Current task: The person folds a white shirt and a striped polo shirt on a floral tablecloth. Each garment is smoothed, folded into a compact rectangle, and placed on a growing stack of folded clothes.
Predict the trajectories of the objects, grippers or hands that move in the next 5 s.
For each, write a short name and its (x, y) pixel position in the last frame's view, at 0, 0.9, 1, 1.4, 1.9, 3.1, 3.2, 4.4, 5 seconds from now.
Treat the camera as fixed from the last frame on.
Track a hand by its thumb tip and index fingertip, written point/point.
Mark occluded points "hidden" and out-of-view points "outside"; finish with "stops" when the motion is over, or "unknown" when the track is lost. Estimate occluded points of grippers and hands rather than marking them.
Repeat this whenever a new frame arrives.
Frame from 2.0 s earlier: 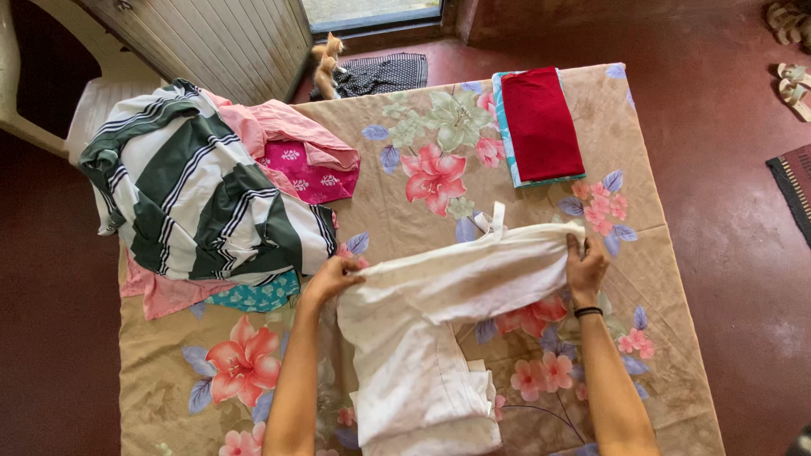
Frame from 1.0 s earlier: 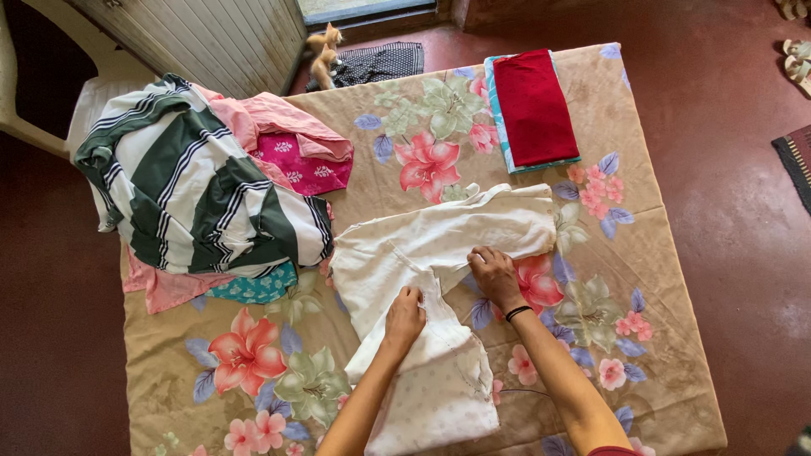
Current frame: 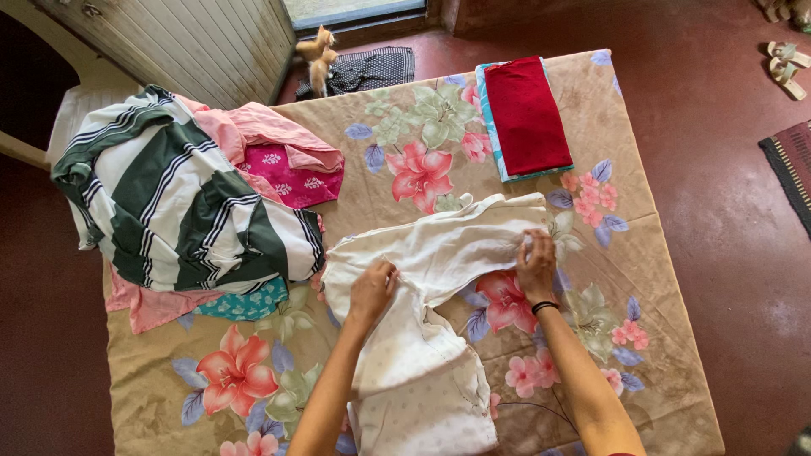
white shirt: (412, 304) (408, 300) (405, 301) (408, 301) (409, 274) (409, 319) (409, 321) (411, 321) (409, 307)
left hand: (396, 275)/(393, 275) (348, 261)/(337, 251) (351, 258)/(342, 245) (350, 259)/(347, 244) (357, 195)/(335, 178) (379, 349)/(378, 346) (379, 348)/(381, 348) (394, 360)/(382, 353) (423, 337)/(413, 309)
right hand: (521, 246)/(525, 233) (526, 206)/(543, 199) (535, 203)/(544, 199) (535, 209)/(551, 200) (549, 138)/(549, 131) (429, 345)/(434, 337) (426, 346)/(433, 338) (397, 353)/(398, 327) (424, 330)/(423, 302)

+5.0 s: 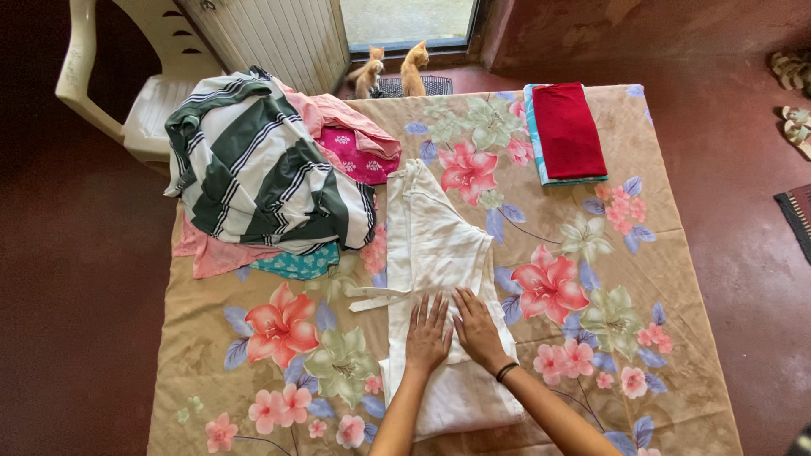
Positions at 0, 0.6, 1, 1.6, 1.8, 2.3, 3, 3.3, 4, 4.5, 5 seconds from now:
white shirt: (441, 298) (440, 299) (440, 303) (446, 315) (447, 313) (448, 316) (446, 312) (442, 310) (441, 302) (448, 299) (449, 292)
left hand: (452, 328)/(445, 299) (451, 334)/(443, 300) (452, 336)/(442, 306) (403, 308)/(401, 300) (405, 312)/(399, 299) (426, 319)/(424, 311) (417, 309)/(407, 290) (438, 316)/(433, 291) (445, 320)/(434, 293) (455, 270)/(437, 242) (454, 271)/(437, 241)
right hand: (454, 320)/(455, 293) (415, 240)/(410, 215) (412, 269)/(408, 244) (440, 344)/(414, 335) (428, 338)/(426, 336) (456, 332)/(441, 327) (443, 324)/(436, 311) (439, 317)/(442, 293) (441, 248)/(452, 224) (456, 256)/(462, 231) (424, 213)/(428, 209)

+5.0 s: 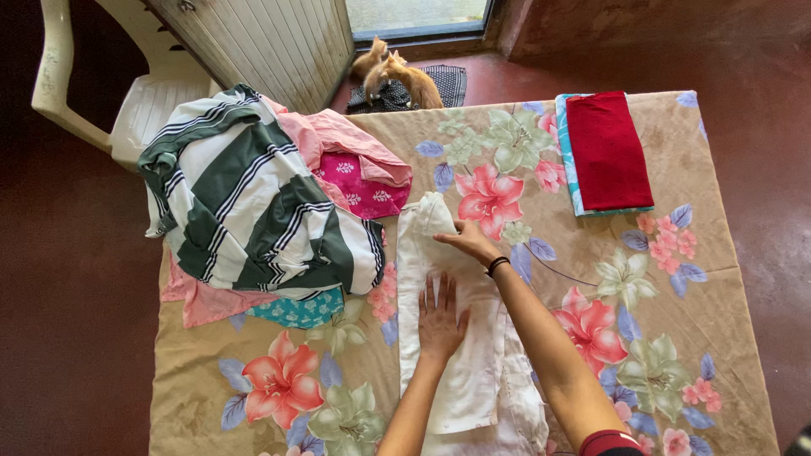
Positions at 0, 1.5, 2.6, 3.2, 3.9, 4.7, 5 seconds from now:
white shirt: (463, 332) (467, 384) (466, 389) (467, 393) (465, 363) stops
left hand: (469, 309)/(451, 277) (441, 352)/(410, 316) (438, 319)/(424, 294) (441, 340)/(422, 313) (441, 311)/(441, 296) (410, 269)/(408, 256) (412, 282)/(394, 251)
right hand: (437, 239)/(441, 232) (495, 276)/(491, 274) (438, 313)/(440, 288) (452, 304)/(459, 276) (454, 252)/(448, 246) (457, 322)/(444, 297) (501, 273)/(517, 261)

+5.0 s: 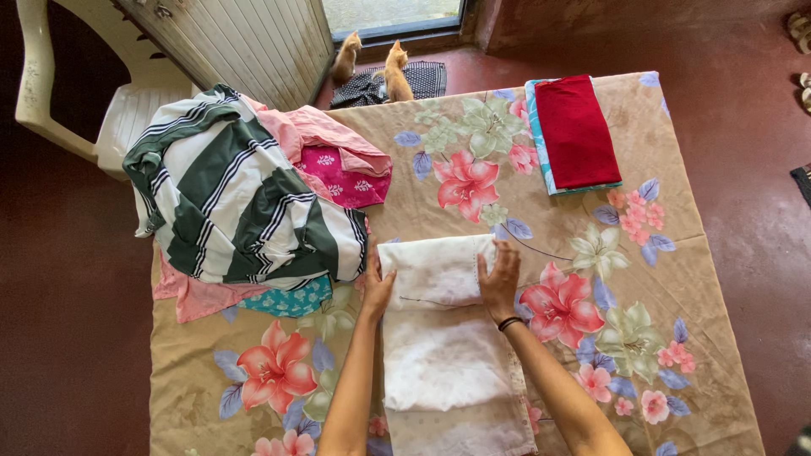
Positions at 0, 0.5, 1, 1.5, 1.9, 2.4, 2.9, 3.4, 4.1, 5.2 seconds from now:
white shirt: (450, 342) (452, 342) (445, 337) (451, 339) (448, 355) (446, 356) (443, 339) (448, 363) (450, 369) (448, 375)
left hand: (397, 272)/(378, 243) (394, 273)/(376, 246) (424, 272)/(414, 248) (418, 281)/(393, 256) (389, 311)/(376, 288) (391, 288)/(388, 282) (379, 258)/(376, 251) (372, 286)/(376, 278) (415, 297)/(409, 276) (404, 324)/(383, 298)
right hand: (480, 256)/(495, 244) (490, 241)/(496, 238) (423, 273)/(427, 247) (438, 275)/(451, 246) (486, 289)/(502, 265) (475, 272)/(495, 259) (476, 242)/(476, 228) (485, 282)/(485, 273) (463, 286)/(461, 276) (454, 308)/(472, 281)

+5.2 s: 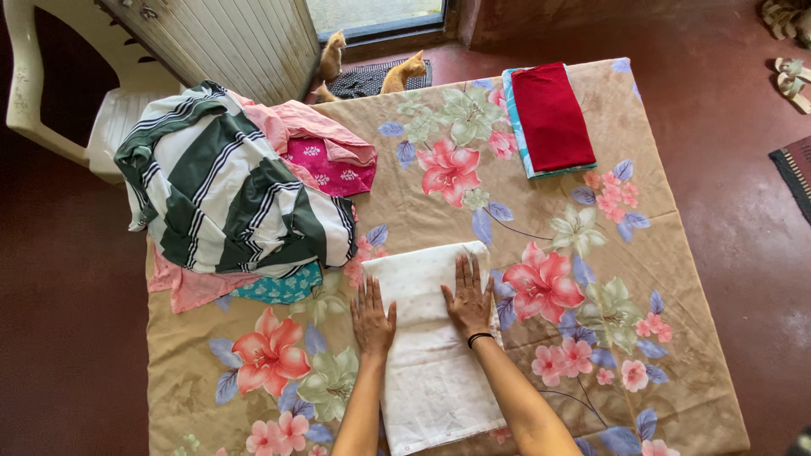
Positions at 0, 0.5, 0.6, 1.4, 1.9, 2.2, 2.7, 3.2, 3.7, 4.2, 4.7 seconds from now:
white shirt: (435, 345) (435, 345) (435, 345) (435, 345) (435, 345) (435, 345) (441, 348) (439, 314) (439, 332) (439, 338) (443, 347)
left hand: (395, 303)/(374, 279) (390, 328)/(384, 301) (384, 319)/(391, 295) (408, 297)/(400, 272) (414, 292)/(399, 267) (392, 307)/(372, 286) (381, 297)/(369, 292) (381, 281)/(375, 271) (363, 301)/(372, 296) (393, 324)/(372, 305) (425, 317)/(411, 295)
right hand: (443, 287)/(459, 259) (466, 316)/(465, 287) (473, 307)/(461, 283) (447, 295)/(443, 268) (422, 285)/(426, 259) (445, 292)/(455, 264) (469, 281)/(488, 266) (477, 260)/(477, 247) (500, 275)/(487, 269) (483, 289)/(490, 275) (425, 318)/(421, 298)

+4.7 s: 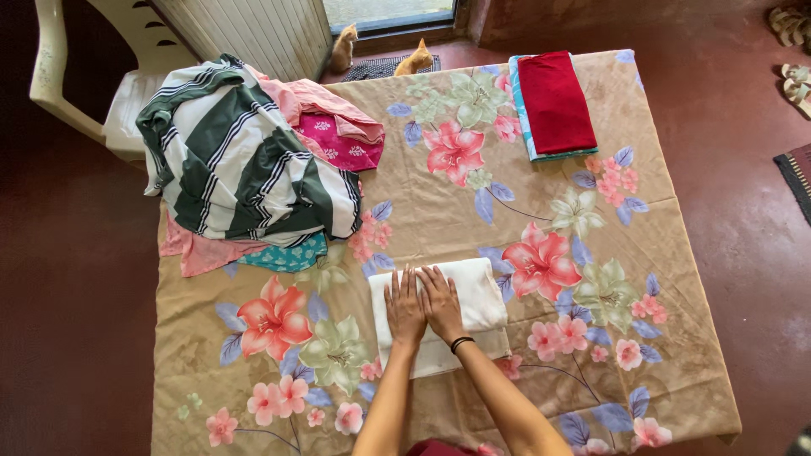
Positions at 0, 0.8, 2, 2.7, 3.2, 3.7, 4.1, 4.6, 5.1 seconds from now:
white shirt: (440, 315) (439, 318) (437, 317) (439, 315) (441, 308) (442, 312) (435, 307) (439, 288) (448, 314)
left hand: (422, 291)/(410, 270) (418, 296)/(402, 272) (418, 297)/(403, 272) (419, 299)/(390, 276) (404, 320)/(376, 297) (382, 296)/(367, 289) (389, 298)/(386, 293) (380, 298)/(379, 290) (376, 310)/(374, 301)
right hand: (423, 292)/(419, 272) (482, 266)/(477, 260) (470, 265)/(469, 258) (441, 301)/(456, 269) (487, 301)/(502, 274) (488, 278)/(505, 264) (473, 286)/(480, 280) (488, 285)/(487, 277) (517, 277)/(511, 272)

